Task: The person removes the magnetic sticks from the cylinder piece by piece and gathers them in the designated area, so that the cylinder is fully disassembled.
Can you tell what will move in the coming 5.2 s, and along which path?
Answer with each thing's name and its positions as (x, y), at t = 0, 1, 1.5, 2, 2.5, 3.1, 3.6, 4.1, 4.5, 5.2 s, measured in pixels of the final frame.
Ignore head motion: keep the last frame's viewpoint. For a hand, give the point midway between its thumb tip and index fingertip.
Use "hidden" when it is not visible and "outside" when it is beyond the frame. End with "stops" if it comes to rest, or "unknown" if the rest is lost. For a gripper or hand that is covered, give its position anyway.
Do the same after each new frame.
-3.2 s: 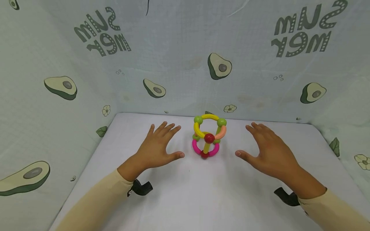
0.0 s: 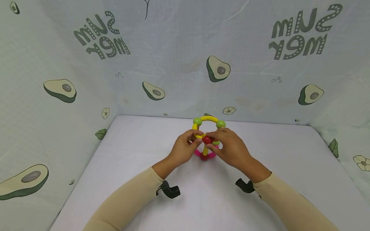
left hand: (210, 138) (200, 139) (198, 139) (197, 140) (196, 145) (199, 145) stops
right hand: (214, 143) (215, 143) (215, 143) (220, 139) (234, 141) (222, 150) (219, 150) stops

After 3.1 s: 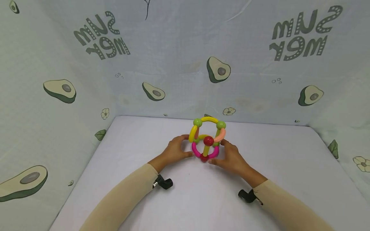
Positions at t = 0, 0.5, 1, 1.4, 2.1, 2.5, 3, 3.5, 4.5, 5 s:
yellow curved magnetic stick: (192, 133) (192, 134) (192, 134) (192, 135) (193, 138) (194, 139) (196, 142) (200, 143) (207, 144) (209, 145)
yellow curved magnetic stick: (210, 119) (210, 119) (209, 119) (208, 119) (205, 119) (203, 119) (201, 120) (198, 121) (194, 124) (194, 126)
green magnetic ball: (198, 123) (197, 123) (197, 123) (196, 124) (195, 126) (194, 128) (194, 130) (194, 132) (197, 136) (198, 137)
left hand: (199, 146) (200, 146) (200, 146) (200, 147) (200, 148) (199, 150) (198, 152) (198, 155) (198, 160) (198, 158)

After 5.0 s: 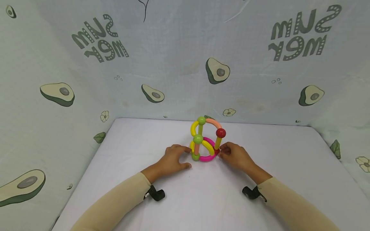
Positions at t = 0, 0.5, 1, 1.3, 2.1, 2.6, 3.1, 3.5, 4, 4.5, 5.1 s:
yellow curved magnetic stick: (209, 146) (209, 147) (209, 147) (211, 146) (216, 146) (216, 147) (216, 147) (217, 151) stops
green magnetic ball: (198, 139) (198, 139) (197, 139) (199, 141) (203, 143) stops
left hand: (198, 159) (199, 152) (201, 152) (200, 153) (199, 157) (197, 151) (211, 148) (215, 148) stops
right hand: (228, 153) (226, 158) (226, 158) (225, 156) (225, 152) (233, 148) (228, 153) (228, 154) (224, 157) (219, 157) (220, 156)

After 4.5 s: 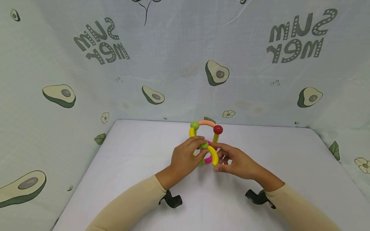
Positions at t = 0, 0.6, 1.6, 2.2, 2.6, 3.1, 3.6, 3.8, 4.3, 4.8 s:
yellow curved magnetic stick: (214, 154) (216, 152) (240, 155) (250, 158) (255, 161) (258, 166) stops
left hand: (215, 148) (214, 147) (213, 146) (213, 146) (213, 147) (213, 147) (213, 148) (213, 148) (213, 147) (207, 144)
right hand: (219, 158) (220, 157) (244, 158) (254, 160) (259, 164) (263, 169) (263, 172) (262, 173) (261, 170) (248, 159)

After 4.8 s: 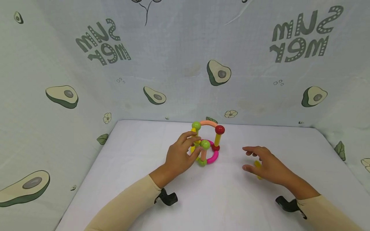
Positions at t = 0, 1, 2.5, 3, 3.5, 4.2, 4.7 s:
left hand: (208, 145) (207, 146) (208, 144) (206, 142) (199, 138) (196, 140) (195, 147)
right hand: (250, 160) (211, 149) stops

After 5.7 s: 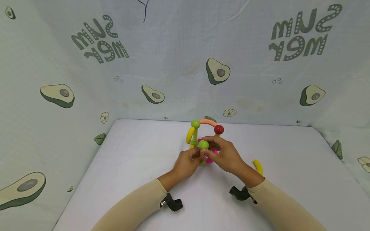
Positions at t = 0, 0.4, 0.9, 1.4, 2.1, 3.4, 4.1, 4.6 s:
green magnetic ball: (204, 145) (204, 145) (206, 143) (222, 135) (233, 127) (230, 130) stops
right hand: (210, 147) (210, 147) (213, 144) (229, 136) (241, 127) (238, 129) (238, 131) (240, 128)

